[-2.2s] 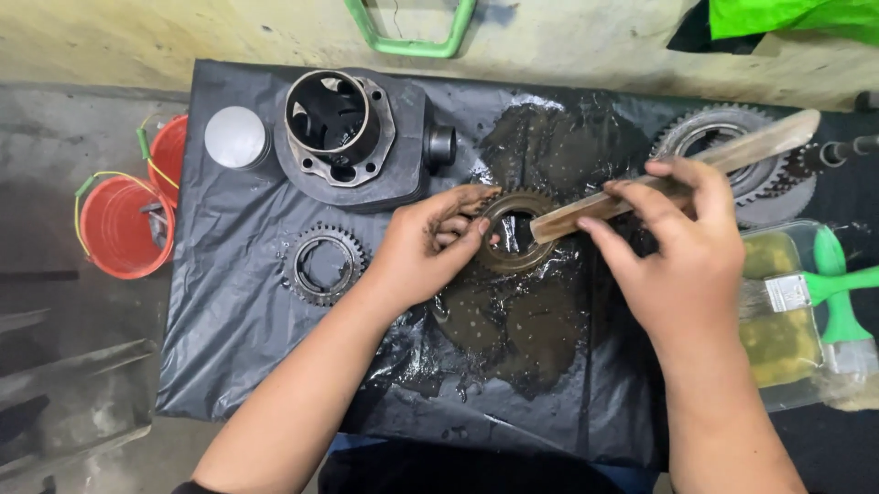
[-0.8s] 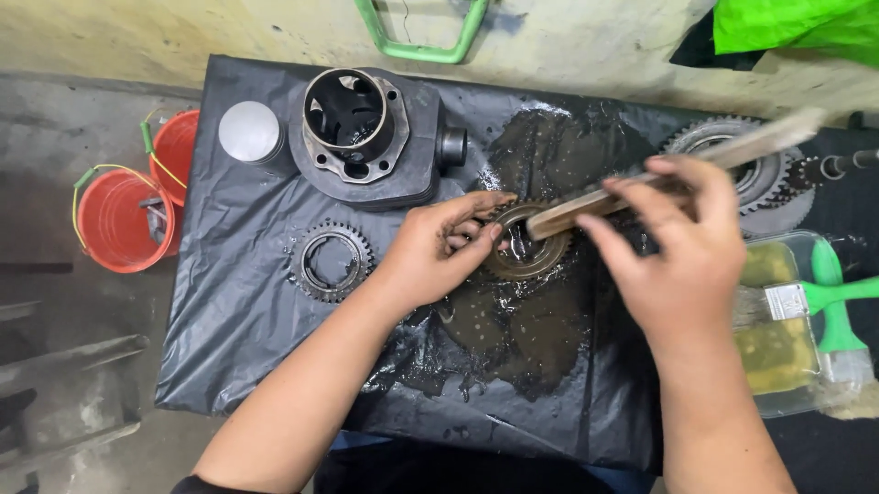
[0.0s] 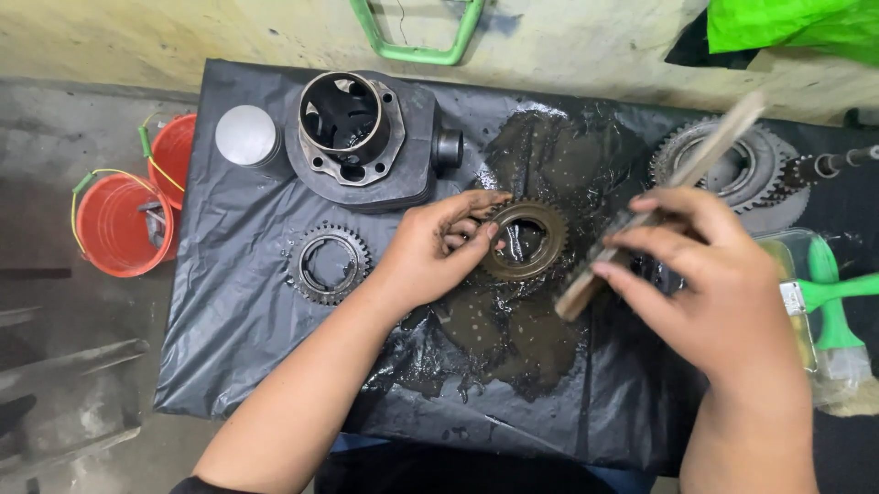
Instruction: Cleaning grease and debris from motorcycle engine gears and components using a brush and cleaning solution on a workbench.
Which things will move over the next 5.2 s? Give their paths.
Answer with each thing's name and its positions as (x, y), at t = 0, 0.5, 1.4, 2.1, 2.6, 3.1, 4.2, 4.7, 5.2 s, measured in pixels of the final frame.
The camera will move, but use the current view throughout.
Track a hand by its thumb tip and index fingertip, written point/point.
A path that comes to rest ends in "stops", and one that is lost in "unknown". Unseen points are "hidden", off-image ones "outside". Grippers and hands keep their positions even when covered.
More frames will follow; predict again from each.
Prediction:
wooden wire brush: (661, 206) (631, 258) (619, 258) stops
green-handled paintbrush: (813, 294) (813, 294) (805, 293) (850, 344) outside (869, 339) (867, 327) (857, 327) (716, 288)
right hand: (602, 272)/(612, 238) (591, 310)/(601, 282) outside (860, 339)/(856, 335) outside outside outside outside (755, 296)/(722, 272)

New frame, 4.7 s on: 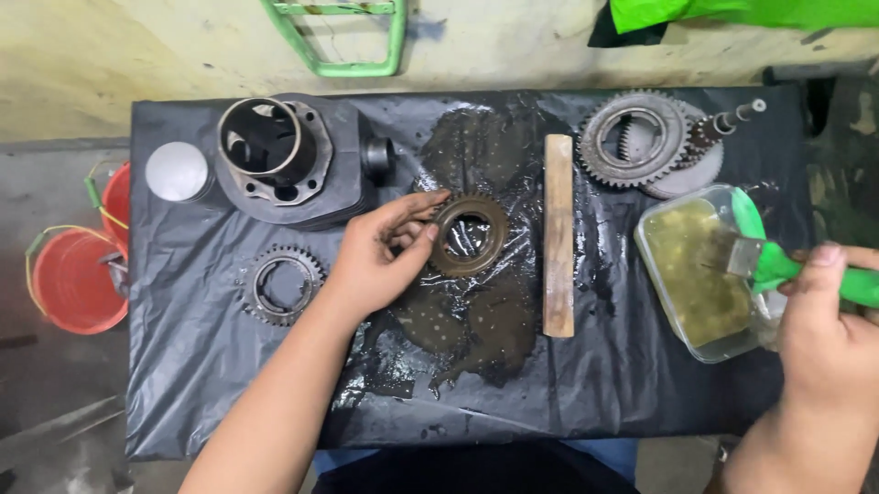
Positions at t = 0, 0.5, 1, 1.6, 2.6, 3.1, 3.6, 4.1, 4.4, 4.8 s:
greasy metal ring gear: (467, 235) (470, 234) (473, 237) (469, 237) (464, 210) (464, 210) (467, 211) (458, 217) (467, 208) (466, 212)
green-handled paintbrush: (786, 268) (641, 250) (573, 222) (554, 249) (547, 271) (559, 264) (533, 274) (505, 261) (486, 282) (508, 293)
left hand: (434, 233)/(446, 196) (431, 243)/(447, 187) (437, 247)/(445, 182) (437, 242)/(444, 182) (430, 221)/(424, 177) (431, 227)/(427, 183) (433, 227)/(431, 186) (437, 230)/(434, 183) (420, 230)/(430, 175) (432, 231)/(435, 175)
right hand: (833, 248)/(814, 262) (667, 250)/(643, 233) (581, 226)/(576, 209) (566, 266)/(558, 243) (551, 280)/(557, 284) (564, 274)/(568, 267) (530, 289)/(534, 277) (504, 295)/(503, 263) (496, 316)/(486, 285) (514, 321)/(505, 293)

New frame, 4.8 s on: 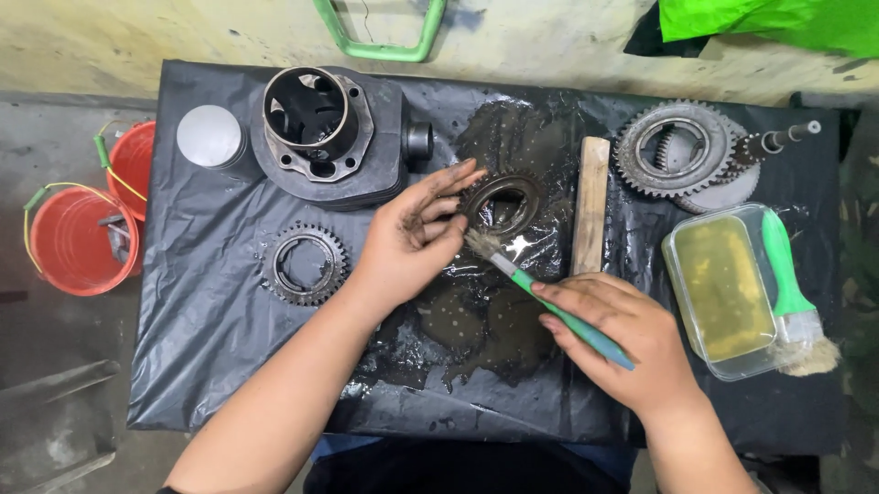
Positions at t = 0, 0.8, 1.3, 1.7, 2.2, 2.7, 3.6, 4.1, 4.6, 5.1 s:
greasy metal ring gear: (501, 207) (504, 211) (507, 214) (507, 213) (515, 220) (534, 222) (516, 172) (506, 177) (503, 173) (498, 178)
green-handled paintbrush: (540, 294) (581, 277) (582, 279) (614, 262) (671, 202) (653, 205) (649, 208) (600, 216) (581, 241) (598, 221)
left hand: (463, 224)/(473, 166) (473, 226)/(476, 181) (475, 228)/(485, 192) (478, 228)/(489, 197) (491, 248)/(510, 222) (502, 274)/(549, 233) (481, 188)/(491, 146) (480, 201)/(491, 159) (469, 197)/(468, 155) (468, 202)/(467, 161)
right hand: (543, 322)/(536, 293) (587, 303)/(584, 287) (587, 308)/(589, 286) (627, 278)/(623, 264) (681, 225)/(674, 209) (662, 236)/(656, 216) (662, 236)/(654, 205) (614, 239)/(609, 221) (590, 251)/(581, 239) (611, 233)/(602, 222)

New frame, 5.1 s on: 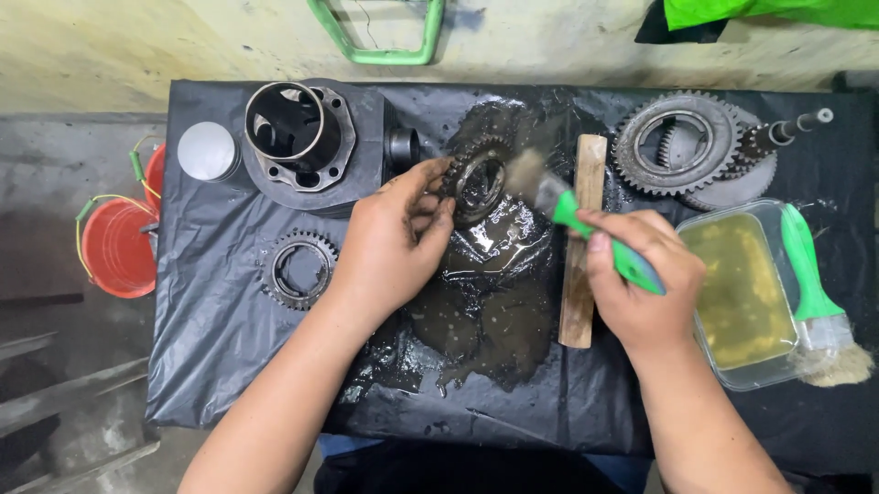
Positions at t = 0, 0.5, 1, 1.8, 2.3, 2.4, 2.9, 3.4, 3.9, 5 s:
greasy metal ring gear: (478, 181) (484, 182) (492, 179) (494, 176) (493, 179) (494, 180) (498, 178) (494, 193) (506, 177) (507, 189)
green-handled paintbrush: (582, 222) (602, 211) (608, 199) (564, 245) (598, 215) (599, 227) (610, 213) (593, 235) (622, 201) (601, 223)
left hand: (448, 207)/(447, 165) (458, 210)/(457, 169) (466, 216)/(472, 175) (468, 212)/(468, 178) (466, 215)/(462, 197) (466, 214)/(464, 198) (472, 215)/(470, 203) (480, 219)/(482, 200) (484, 215)/(484, 188) (480, 222)/(496, 189)
right hand: (595, 235)/(586, 224) (619, 229)/(604, 214) (632, 222)/(620, 204) (579, 250)/(565, 246) (622, 227)/(606, 215) (626, 244)/(604, 229) (649, 244)/(622, 217) (629, 289)/(610, 246) (651, 234)/(637, 209) (633, 259)/(624, 232)

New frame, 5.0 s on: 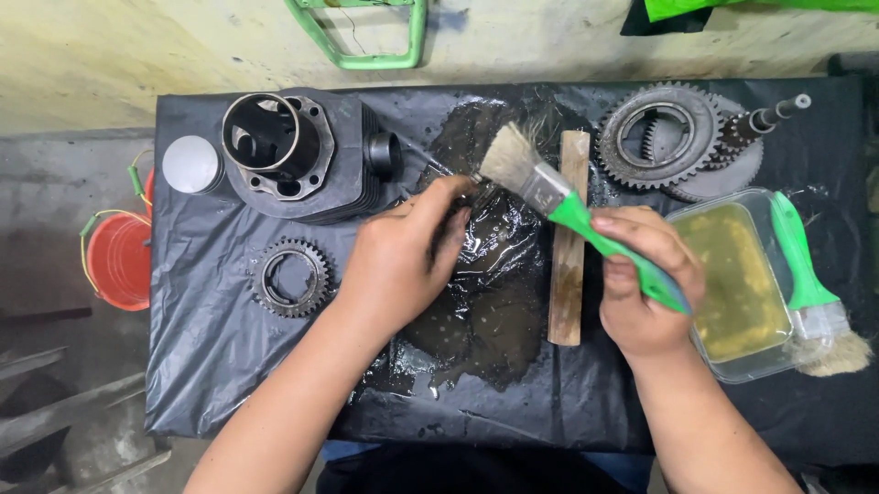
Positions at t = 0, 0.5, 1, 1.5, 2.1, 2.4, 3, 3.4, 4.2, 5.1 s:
greasy metal ring gear: (485, 189) (485, 180) (472, 175) (473, 168) (478, 176) (477, 183) (481, 174) (481, 175) (517, 149) (475, 157)
green-handled paintbrush: (580, 220) (610, 194) (566, 205) (541, 251) (580, 196) (577, 211) (579, 207) (581, 209) (652, 189) (569, 194)
left hand: (460, 223)/(474, 190) (458, 220)/(474, 165) (449, 215)/(454, 155) (452, 210)/(465, 165) (460, 221)/(469, 150) (462, 220)/(479, 166) (464, 217)/(475, 153) (473, 219)/(487, 141) (495, 167)/(467, 163) (453, 165)/(451, 136)
right hand: (611, 255)/(604, 228) (634, 228)/(621, 205) (585, 218)/(572, 213) (557, 258)/(540, 254) (601, 219)/(593, 204) (610, 243)/(593, 222) (594, 227)/(585, 218) (607, 226)/(593, 217) (687, 227)/(676, 202) (575, 228)/(573, 212)

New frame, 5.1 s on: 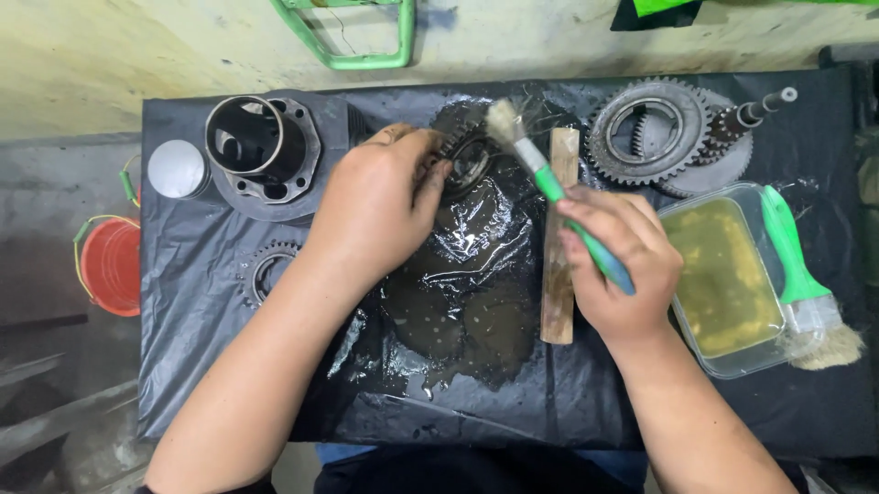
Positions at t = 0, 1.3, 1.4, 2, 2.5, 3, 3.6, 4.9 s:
greasy metal ring gear: (464, 158) (460, 169) (454, 170) (443, 192) (472, 202) (485, 228) (479, 239) (429, 219)
green-handled paintbrush: (558, 193) (559, 212) (554, 217) (590, 215) (633, 224) (623, 216) (617, 195) (609, 207)
left hand: (442, 166)/(439, 137) (435, 188)/(431, 168) (429, 183)/(424, 161) (403, 207)/(398, 194) (426, 223)/(421, 213) (440, 243)/(441, 231) (440, 254)/(440, 239) (406, 226)/(401, 205)
right hand: (564, 227)/(562, 211) (567, 238)/(563, 226) (565, 243)/(558, 229) (627, 260)/(622, 232) (712, 269)/(685, 245) (684, 255)/(667, 231) (667, 234)/(655, 212) (655, 244)/(645, 219)

